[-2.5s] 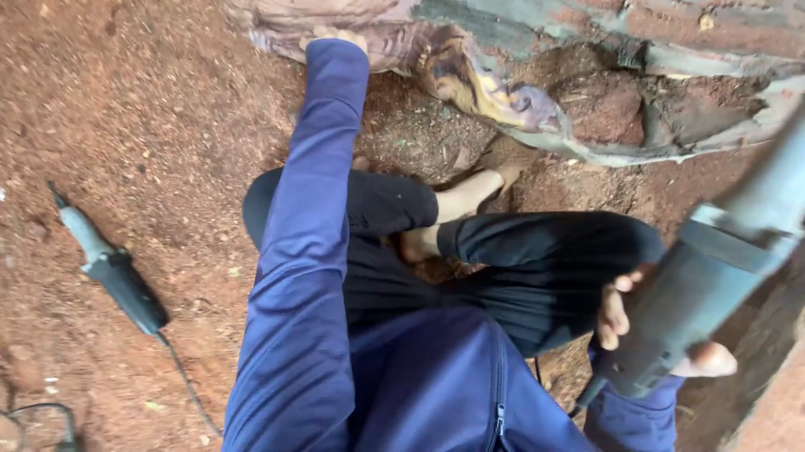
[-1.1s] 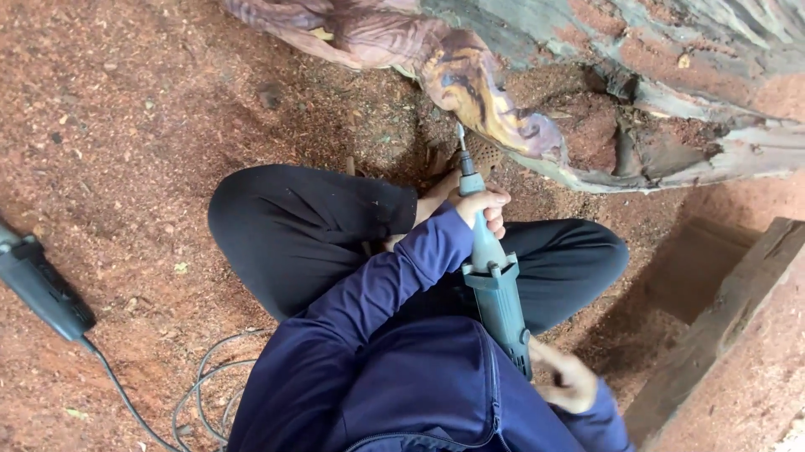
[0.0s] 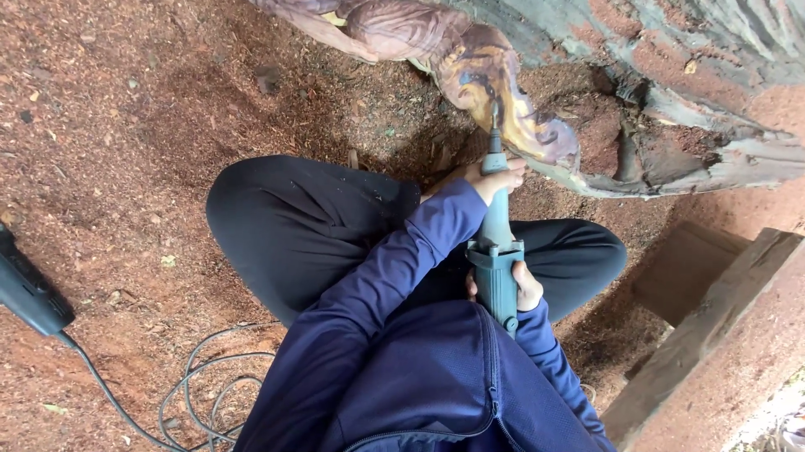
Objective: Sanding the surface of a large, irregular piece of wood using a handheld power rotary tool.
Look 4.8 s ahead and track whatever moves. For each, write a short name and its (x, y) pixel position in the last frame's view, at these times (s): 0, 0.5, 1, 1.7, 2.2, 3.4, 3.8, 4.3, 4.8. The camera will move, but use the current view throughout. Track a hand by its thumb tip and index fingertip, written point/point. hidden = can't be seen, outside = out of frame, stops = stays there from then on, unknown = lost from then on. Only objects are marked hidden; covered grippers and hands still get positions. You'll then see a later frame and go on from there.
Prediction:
left hand: (522, 182)/(523, 163) (518, 181)/(522, 166) (528, 175)/(527, 165) (528, 176)/(520, 169) (534, 178)/(522, 169) (523, 174)/(522, 164) (507, 175)/(504, 173) (513, 179)/(509, 177) (525, 193)/(524, 180)
right hand: (526, 260)/(474, 253) (523, 256)/(471, 257) (528, 256)/(474, 255) (530, 255)/(475, 254) (533, 260)/(476, 257) (527, 257)/(496, 226) (518, 252)/(496, 220) (522, 259)/(500, 223) (533, 272)/(503, 234)

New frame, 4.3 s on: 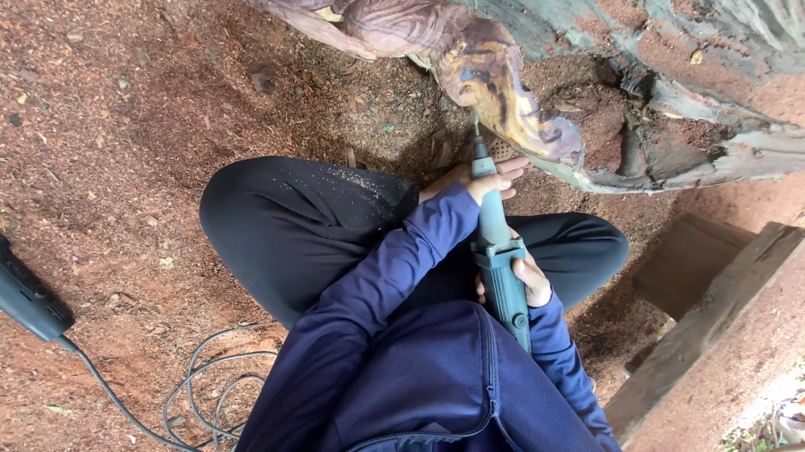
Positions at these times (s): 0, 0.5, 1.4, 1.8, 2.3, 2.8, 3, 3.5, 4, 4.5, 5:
teal and gray rotary tool: (497, 249) (503, 257) (505, 257) (507, 255) (495, 244) (477, 224) (472, 234) (474, 239) (473, 241) (481, 258) (473, 230)
left hand: (510, 180)/(506, 177) (522, 193)/(521, 179) (538, 193)/(530, 160) (541, 186)/(532, 161) (519, 169)/(514, 159) (489, 154)/(496, 146) (485, 163)/(486, 162) (480, 172)/(491, 167) (481, 172)/(489, 170) (499, 192)/(501, 185) (493, 151)/(485, 142)
right hand: (519, 259)/(497, 223) (530, 272)/(500, 234) (532, 274)/(501, 236) (532, 273)/(501, 242) (521, 261)/(499, 217) (500, 235)/(480, 202) (481, 247)/(469, 206) outside outside (495, 281)/(488, 216) (502, 242)/(463, 224)

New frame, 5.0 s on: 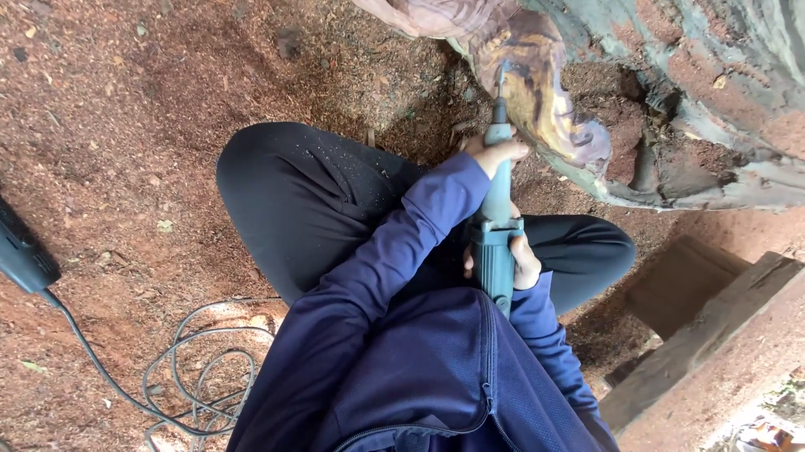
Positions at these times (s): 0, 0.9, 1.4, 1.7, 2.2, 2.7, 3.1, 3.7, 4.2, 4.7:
teal and gray rotary tool: (496, 225) (502, 220) (491, 217) (494, 219) (489, 216) (502, 225) (507, 228) (496, 219) (483, 212) (480, 209)
left hand: (529, 147)/(517, 137) (537, 151)/(521, 136) (519, 146)/(520, 125) (519, 149)/(519, 126) (509, 149)/(517, 129) (520, 154)/(520, 126) (527, 157)/(522, 125) (521, 147)/(520, 126) (504, 141)/(515, 124) (499, 138)/(511, 127)
right hand: (524, 240)/(486, 218) (535, 228)/(480, 227) (514, 227)/(497, 190) (516, 230)/(499, 189) (509, 224)/(494, 187) (520, 233)/(503, 195) (526, 237)/(509, 198) (517, 233)/(501, 192) (503, 221)/(491, 185) (496, 216)/(489, 181)

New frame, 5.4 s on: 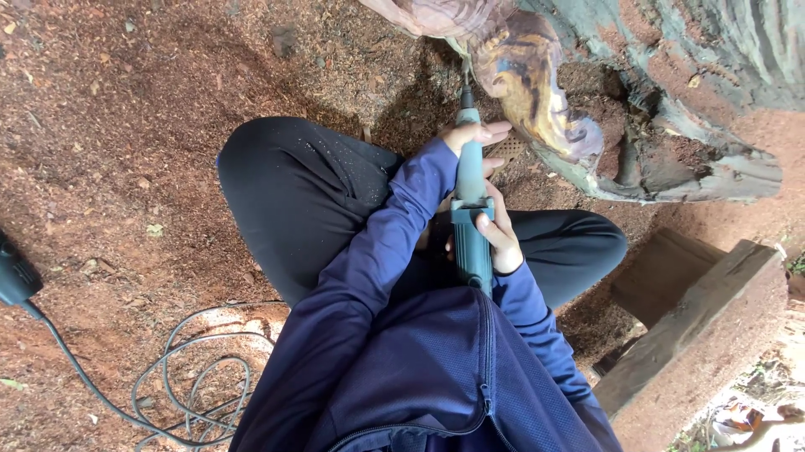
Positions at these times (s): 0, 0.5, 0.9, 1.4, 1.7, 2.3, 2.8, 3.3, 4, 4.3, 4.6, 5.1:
teal and gray rotary tool: (470, 206) (480, 207) (501, 213) (507, 211) (505, 208) (503, 209) (514, 209) (511, 214) (520, 213) (513, 215) (520, 225) (519, 230)
left hand: (490, 137)/(491, 134) (502, 134)/(512, 129) (530, 139)/(521, 132) (539, 135)/(528, 139) (537, 134)/(524, 133) (527, 141)/(504, 133) (541, 132)/(526, 129) (548, 145)/(534, 145) (560, 139)/(537, 131) (555, 139)/(532, 127) (562, 162)/(547, 153) (564, 165)/(547, 155)
right hand: (486, 214)/(480, 180) (496, 217)/(487, 183) (519, 223)/(508, 186) (525, 220)/(515, 181) (526, 219)/(513, 181) (522, 218)/(507, 181) (534, 221)/(521, 178) (528, 227)/(517, 186) (542, 227)/(528, 184) (532, 228)/(523, 185) (540, 242)/(531, 196) (537, 247)/(529, 200)

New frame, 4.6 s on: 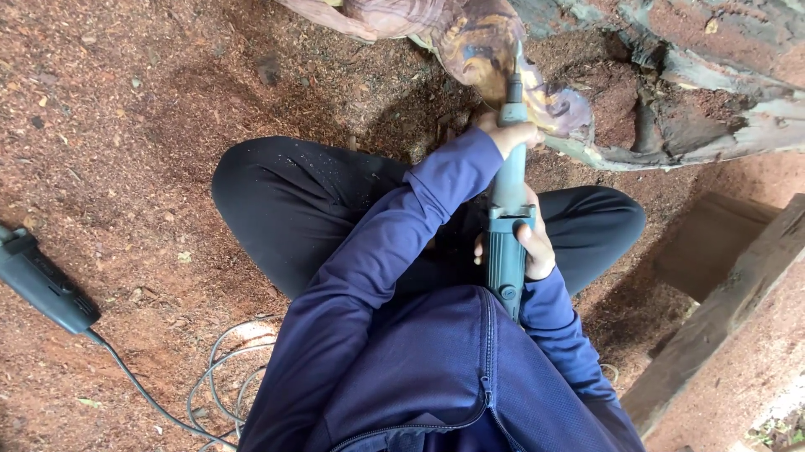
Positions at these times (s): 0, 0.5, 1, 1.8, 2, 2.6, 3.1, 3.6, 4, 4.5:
teal and gray rotary tool: (508, 211) (508, 216) (507, 221) (503, 226) (502, 227) (503, 235) (529, 246) (553, 266) (544, 251) (560, 276)
left hand: (543, 139)/(531, 133) (544, 143)/(531, 134) (549, 150)/(527, 141) (537, 152)/(534, 141) (533, 156)/(533, 143) (532, 165)/(531, 144) (562, 172)/(552, 166) (592, 183)/(595, 167) (558, 161)/(547, 134) (565, 173)/(570, 134)
right hand: (526, 226)/(516, 180) (524, 231)/(514, 184) (521, 237)/(513, 188) (519, 242)/(511, 193) (517, 242)/(508, 193) (520, 249)/(510, 202) (542, 266)/(531, 213) (584, 321)/(582, 230) (545, 358)/(574, 281) (563, 398)/(596, 306)

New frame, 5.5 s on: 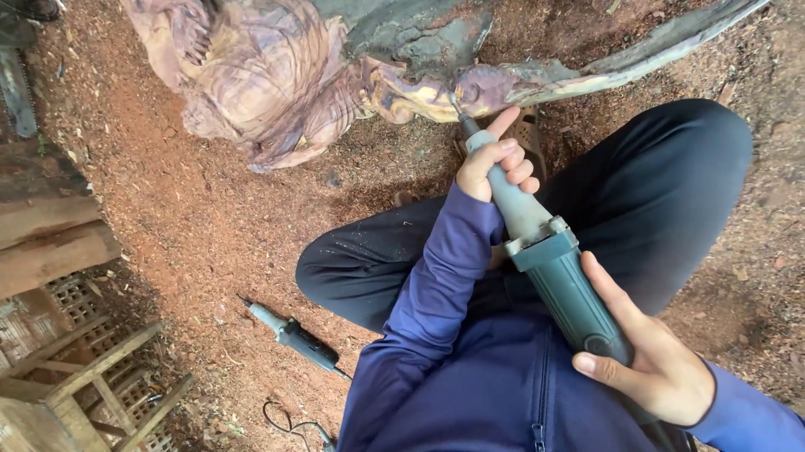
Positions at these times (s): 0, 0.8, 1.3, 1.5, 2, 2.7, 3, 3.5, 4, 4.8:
teal and gray rotary tool: (541, 244) (520, 234) (508, 236) (510, 237) (515, 241) (521, 235) (554, 228) (564, 223) (557, 225) (569, 235)
left hand: (506, 147)/(518, 107) (483, 155)/(504, 132) (462, 167)/(479, 155) (469, 165)/(477, 159) (477, 167)/(484, 163) (493, 162)/(493, 153) (527, 147)/(526, 138) (532, 138)/(545, 114) (527, 141)/(541, 122) (537, 146)/(542, 120)
right hand: (583, 366)/(587, 261) (568, 339)/(557, 248) outside outside outside (599, 324)/(612, 259) (614, 343)/(619, 260) (622, 341)/(627, 259) (614, 353)/(620, 265) (628, 358)/(635, 270)

